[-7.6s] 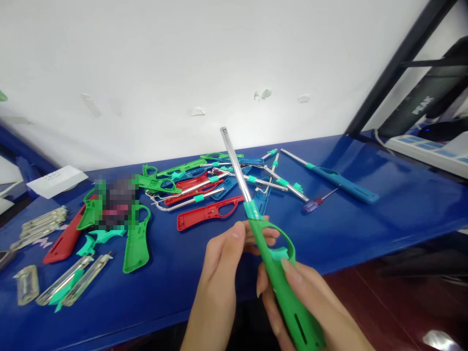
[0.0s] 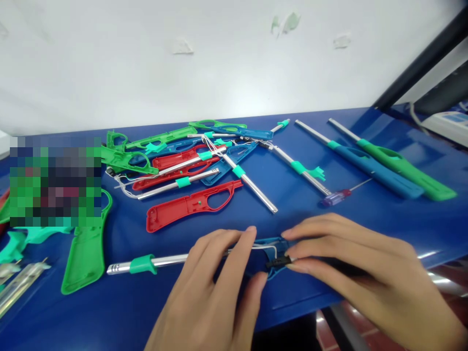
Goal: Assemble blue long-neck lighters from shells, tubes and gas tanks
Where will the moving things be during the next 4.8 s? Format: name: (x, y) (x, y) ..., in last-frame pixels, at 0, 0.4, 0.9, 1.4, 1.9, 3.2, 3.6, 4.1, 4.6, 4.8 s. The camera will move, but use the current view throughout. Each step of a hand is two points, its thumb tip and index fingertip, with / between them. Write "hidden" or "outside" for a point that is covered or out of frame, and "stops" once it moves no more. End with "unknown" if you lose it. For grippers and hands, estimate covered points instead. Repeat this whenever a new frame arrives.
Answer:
metal tube with teal collar and wire: (170, 260) (171, 260) (171, 260) (170, 261) (171, 256) (174, 245) stops
left hand: (250, 269)/(255, 230) (251, 270)/(259, 236) (247, 270)/(257, 241) (250, 268)/(242, 211) (255, 270)/(270, 250) (256, 254)/(274, 253) (256, 253)/(273, 255) (267, 270)/(271, 254) (258, 275)/(272, 250) (260, 272)/(271, 245)
right hand: (298, 262)/(293, 262) (300, 256)/(294, 261) (310, 262)/(302, 271) (307, 264)/(293, 268) (307, 261)/(290, 263) (303, 257)/(290, 261) (301, 261)/(291, 266) (304, 275)/(283, 261) (302, 269)/(290, 244) (304, 270)/(289, 249)

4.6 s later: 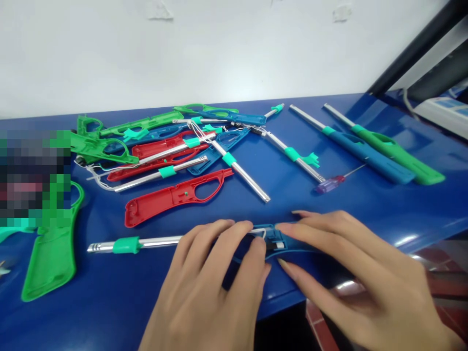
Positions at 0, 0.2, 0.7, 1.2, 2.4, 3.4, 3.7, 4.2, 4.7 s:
left hand: (248, 267)/(263, 241) (251, 264)/(262, 236) (244, 267)/(264, 245) (252, 274)/(264, 248) (255, 279)/(266, 246) (243, 261)/(259, 249) (241, 265)/(257, 253) (246, 267)/(256, 249) (250, 265)/(258, 243)
right hand: (294, 258)/(281, 234) (295, 259)/(281, 239) (294, 256)/(283, 242) (297, 260)/(281, 252) (299, 258)/(283, 250) (299, 258)/(278, 251) (302, 259)/(279, 251) (299, 259)/(280, 254) (298, 251)/(282, 246)

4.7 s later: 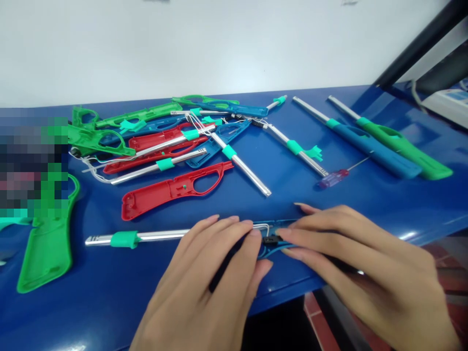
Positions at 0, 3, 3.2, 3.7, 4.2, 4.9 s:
metal tube with teal collar and wire: (152, 236) (181, 232) (177, 234) (178, 232) (178, 231) (181, 230)
teal plastic trigger: hidden (175, 268) (213, 243) (216, 234) (204, 223) (179, 228)
left hand: (249, 259)/(258, 237) (177, 275)/(161, 223) (216, 245)/(218, 207) (208, 239)/(201, 199) (192, 225)/(184, 199) (174, 225)/(164, 196)
right hand: (298, 246)/(282, 240) (292, 259)/(272, 240) (290, 258)/(272, 239) (290, 256)/(272, 239) (291, 259)/(272, 239) (296, 252)/(276, 241)

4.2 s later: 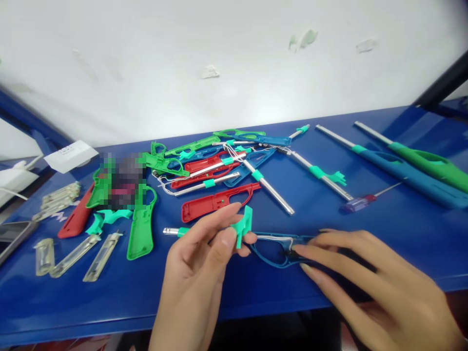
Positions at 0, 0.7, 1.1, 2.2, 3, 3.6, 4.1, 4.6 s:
metal tube with teal collar and wire: (218, 234) (220, 233) (217, 235) (217, 227) (219, 225) stops
teal plastic trigger: (244, 225) (228, 226) (262, 245) (282, 249) stops
left hand: (235, 226)/(230, 208) (225, 224)/(219, 205) (260, 247)/(266, 239) (251, 242)/(285, 242) (254, 236)/(279, 232) (241, 238)/(280, 230) (246, 235)/(278, 235) (238, 238)/(277, 234)
right hand: (314, 271)/(296, 251) (319, 267)/(299, 252) (317, 268)/(298, 251) (322, 266)/(299, 251) stops

